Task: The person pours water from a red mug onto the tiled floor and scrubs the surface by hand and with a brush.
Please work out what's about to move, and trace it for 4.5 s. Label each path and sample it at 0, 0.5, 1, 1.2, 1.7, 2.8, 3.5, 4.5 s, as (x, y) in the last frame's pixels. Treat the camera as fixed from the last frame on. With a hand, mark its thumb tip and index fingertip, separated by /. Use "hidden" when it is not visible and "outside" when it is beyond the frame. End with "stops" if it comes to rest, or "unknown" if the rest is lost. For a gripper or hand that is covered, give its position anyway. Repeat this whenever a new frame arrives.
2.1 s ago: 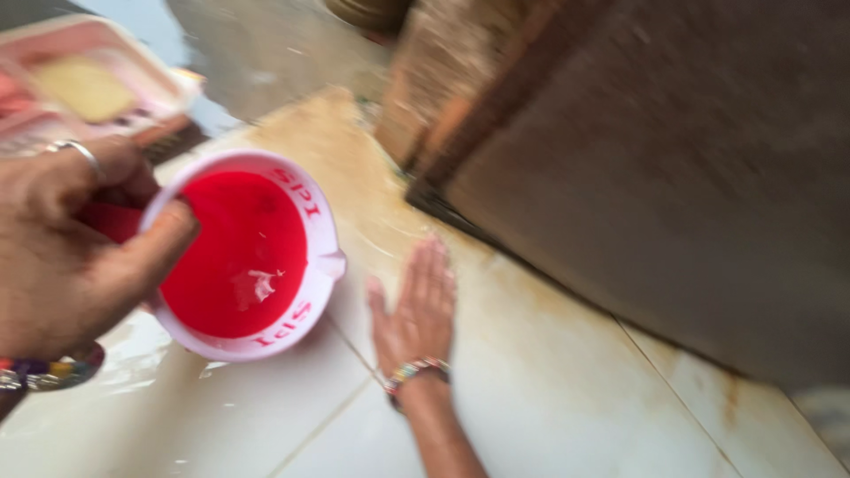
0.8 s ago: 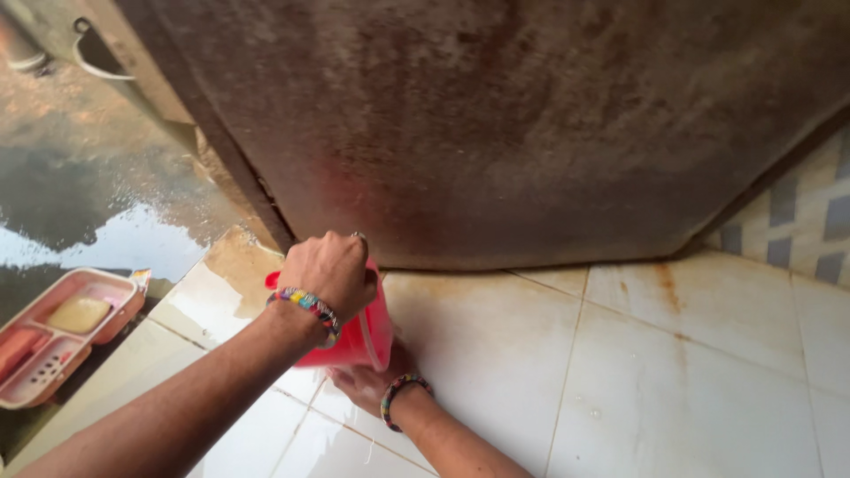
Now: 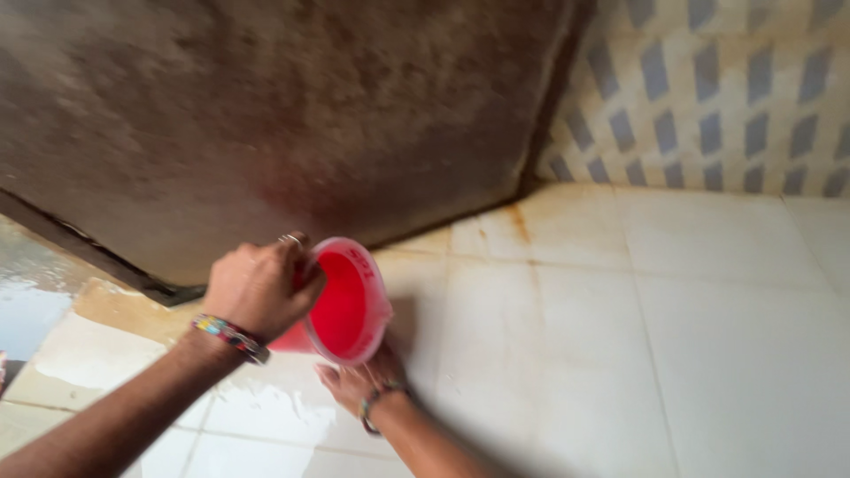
red plastic mug with white rim: (332, 305) (416, 320) (463, 330) (465, 339) (533, 385) outside outside (365, 318)
left hand: (319, 271)/(301, 267) (398, 280)/(383, 278) (450, 288)/(427, 296) (467, 290)/(445, 294) (546, 331)/(523, 323) (663, 465)/(641, 444) outside (312, 332)/(316, 339)
right hand: (329, 363)/(337, 348) (485, 316)/(513, 281) (469, 382)/(476, 349) (559, 323)/(583, 287) (496, 462)/(499, 417) (547, 453)/(551, 425) outside outside

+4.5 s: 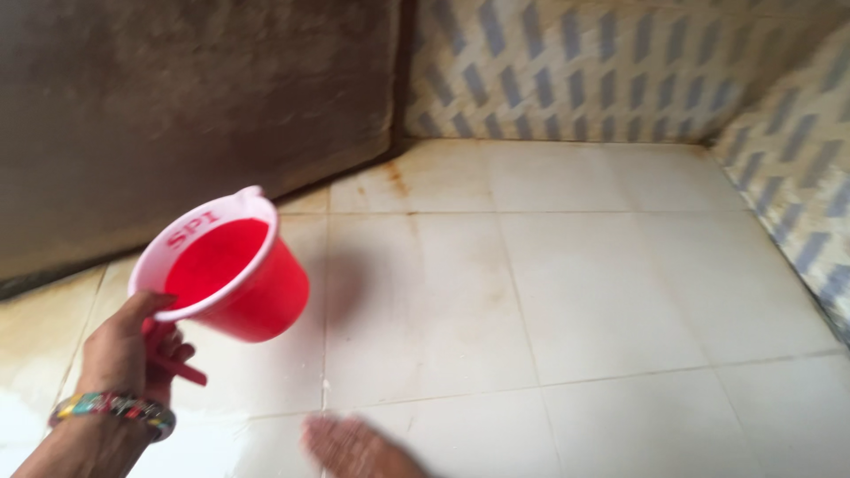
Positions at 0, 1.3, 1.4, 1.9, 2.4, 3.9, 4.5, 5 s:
red plastic mug with white rim: (228, 272) (105, 332) (128, 329) (209, 306) (221, 280) (221, 280) (221, 280) (112, 284)
left hand: (168, 298)/(176, 307) (73, 384)/(66, 397) (96, 376)/(86, 392) (177, 344)/(167, 355) (95, 370)/(53, 353) outside (53, 363)/outside (59, 384)/outside
right hand: outside/(309, 434) (363, 299)/(366, 254) (367, 293)/(372, 249) (319, 455)/(308, 392) (379, 313)/(384, 269) outside (248, 356)/(233, 310) (148, 330)/(134, 319)

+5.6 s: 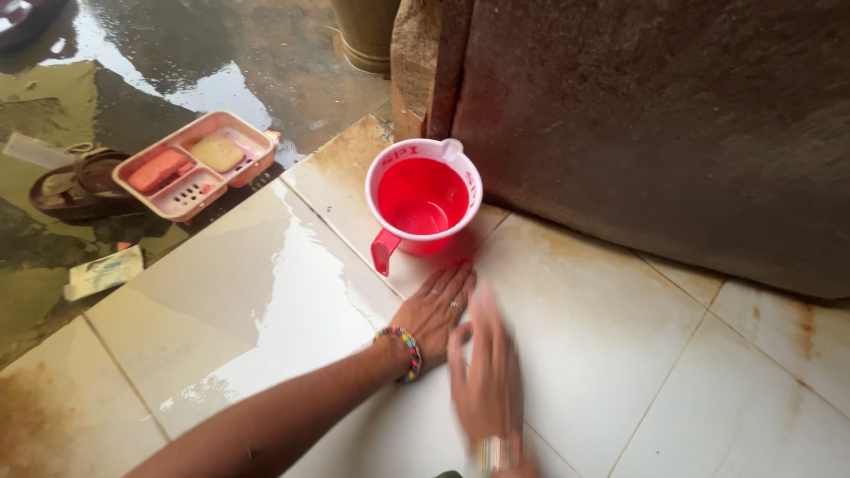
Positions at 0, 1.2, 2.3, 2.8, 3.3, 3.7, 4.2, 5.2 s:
left hand: (476, 324)/(475, 273) (632, 329)/(601, 269) outside outside outside outside outside outside
right hand: (459, 343)/(478, 304) outside/(584, 467) outside outside outside outside outside outside

